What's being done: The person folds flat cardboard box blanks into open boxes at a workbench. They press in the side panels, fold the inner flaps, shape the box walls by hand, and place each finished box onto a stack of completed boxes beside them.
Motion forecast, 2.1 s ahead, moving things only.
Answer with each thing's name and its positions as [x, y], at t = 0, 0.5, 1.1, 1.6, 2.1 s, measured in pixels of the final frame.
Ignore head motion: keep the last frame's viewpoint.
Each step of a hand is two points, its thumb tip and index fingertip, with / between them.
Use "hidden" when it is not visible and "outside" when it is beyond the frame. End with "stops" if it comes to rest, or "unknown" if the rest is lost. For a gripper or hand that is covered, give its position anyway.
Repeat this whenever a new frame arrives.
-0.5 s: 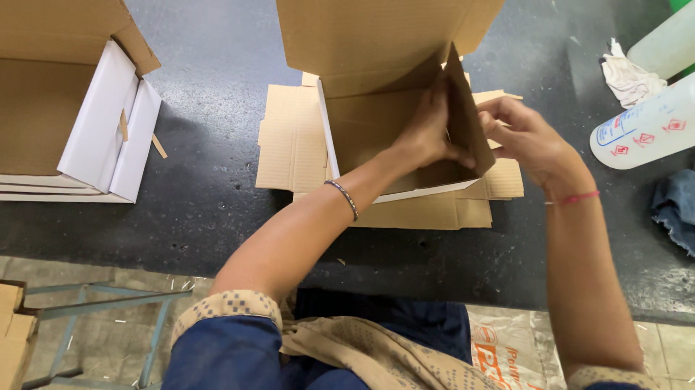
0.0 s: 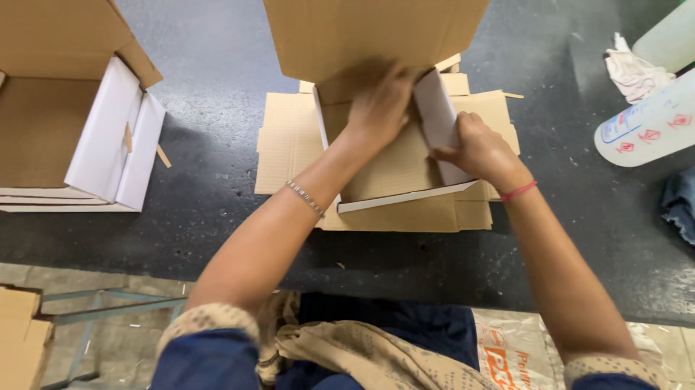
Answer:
white and brown cardboard box with open lid: [386, 119] [385, 120] [382, 113] [157, 88] [24, 93]
left hand: [408, 123]/[412, 88] [451, 103]/[450, 106] [421, 201]/[427, 190] [195, 206]/[210, 191] outside
right hand: [430, 153]/[461, 133] [451, 144]/[464, 129] [510, 102]/[501, 110] unknown

